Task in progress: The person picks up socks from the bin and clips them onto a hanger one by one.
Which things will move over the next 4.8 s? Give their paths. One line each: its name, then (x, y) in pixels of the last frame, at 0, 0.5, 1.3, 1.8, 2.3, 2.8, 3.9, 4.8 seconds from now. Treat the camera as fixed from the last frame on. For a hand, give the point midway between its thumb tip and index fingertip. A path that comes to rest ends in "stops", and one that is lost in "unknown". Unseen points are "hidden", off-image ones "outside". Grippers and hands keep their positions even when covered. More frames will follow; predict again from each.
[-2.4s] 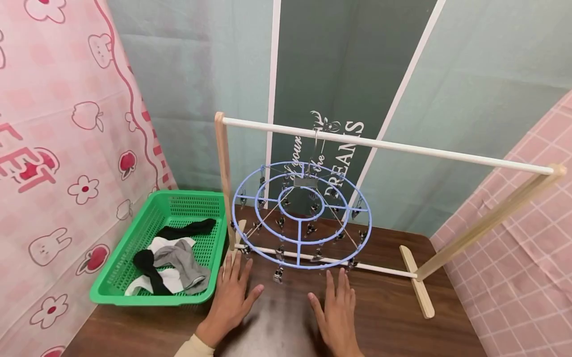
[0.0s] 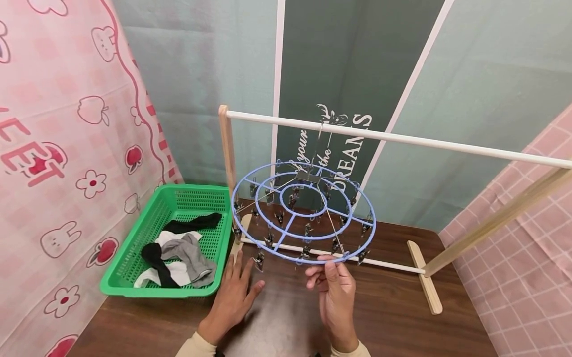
gray sock: (187, 254) (187, 254) (187, 254) (187, 254) (190, 246) (192, 246) (199, 257) (204, 251)
left hand: (261, 273) (264, 274) (213, 252) (191, 246) (199, 271) (200, 279) (194, 247) (197, 246)
right hand: (331, 264) (335, 263) (334, 266) (335, 266) (335, 265) (336, 266) (338, 266) (348, 263)

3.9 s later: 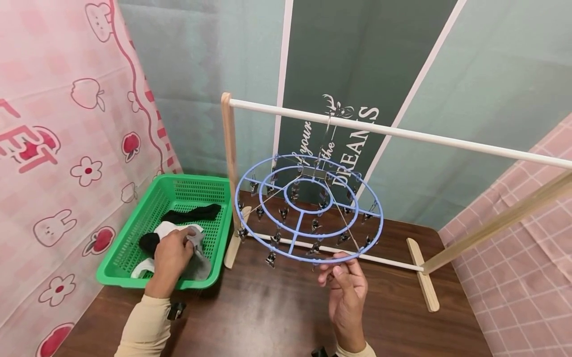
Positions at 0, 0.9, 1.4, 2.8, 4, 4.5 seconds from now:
gray sock: (198, 254) (204, 249) (205, 245) (249, 285) (303, 300) (304, 302)
left hand: (193, 240) (195, 239) (199, 237) (252, 279) (299, 297) (304, 299)
right hand: (342, 264) (352, 261) (331, 270) (309, 273) (325, 269) (328, 268)

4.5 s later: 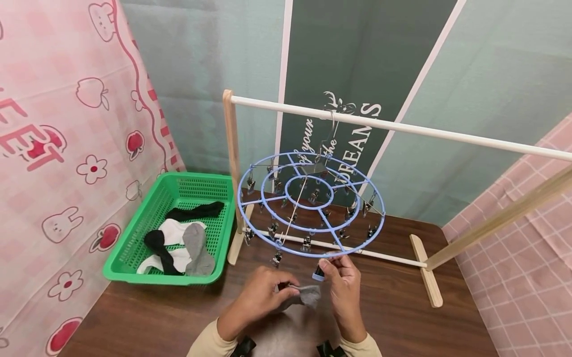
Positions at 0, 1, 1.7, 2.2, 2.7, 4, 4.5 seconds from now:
left hand: (305, 295) (314, 291) (315, 288) (315, 286) (314, 288) (283, 280) (256, 265)
right hand: (329, 264) (326, 268) (325, 268) (324, 269) (320, 274) (323, 274) (327, 273)

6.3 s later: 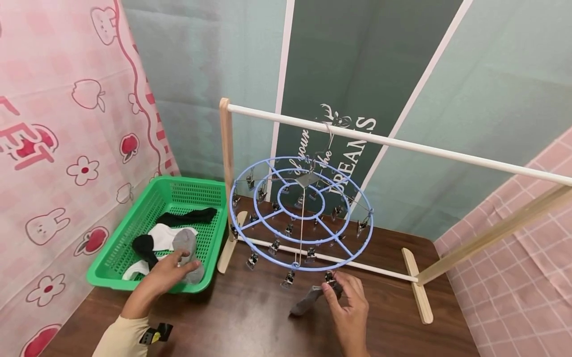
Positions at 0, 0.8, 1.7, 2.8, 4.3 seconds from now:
gray sock: (307, 301) (316, 300) (316, 298) (316, 297) (329, 289)
gray sock: (187, 253) (191, 251) (194, 256) (203, 257) (207, 252)
right hand: (334, 283) (339, 283) (342, 283) (345, 284) (349, 283)

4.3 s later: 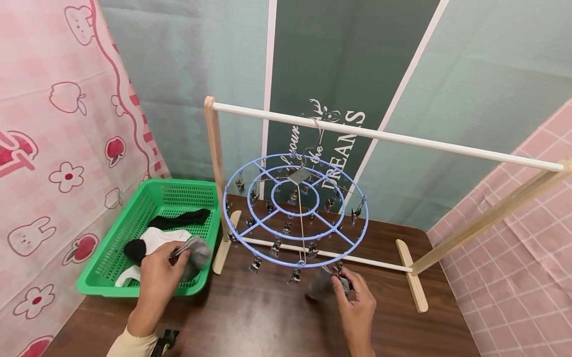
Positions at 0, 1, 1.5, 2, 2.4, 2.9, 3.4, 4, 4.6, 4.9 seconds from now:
gray sock: (323, 286) (325, 271) (325, 269) (313, 281) stops
gray sock: (197, 255) (197, 262) (201, 264) (207, 264) (218, 270) (226, 275) (238, 282) (242, 303) (259, 314) (264, 318)
left hand: (189, 252) (187, 257) (194, 258) (199, 259) (214, 262) (223, 268) (235, 276) (250, 292) (264, 303) (272, 307)
right hand: (344, 277) (349, 273) (360, 276) (350, 278) (336, 275) (329, 276) (330, 279) (328, 278) stops

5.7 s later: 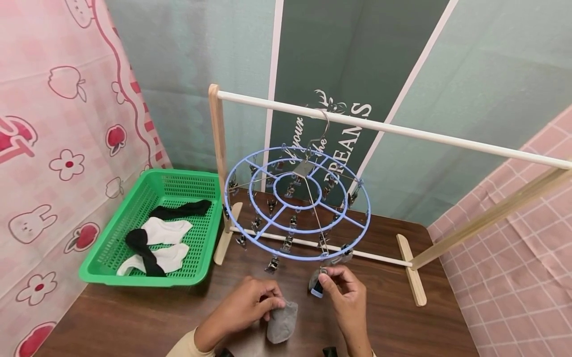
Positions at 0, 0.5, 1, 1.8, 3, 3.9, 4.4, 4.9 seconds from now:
gray sock: (282, 321) (291, 318) (300, 311) (304, 304) (306, 308) (314, 314) (312, 316) (312, 319)
left hand: (289, 311) (299, 306) (305, 299) (306, 296) (312, 299) (321, 302) (321, 298) (321, 297)

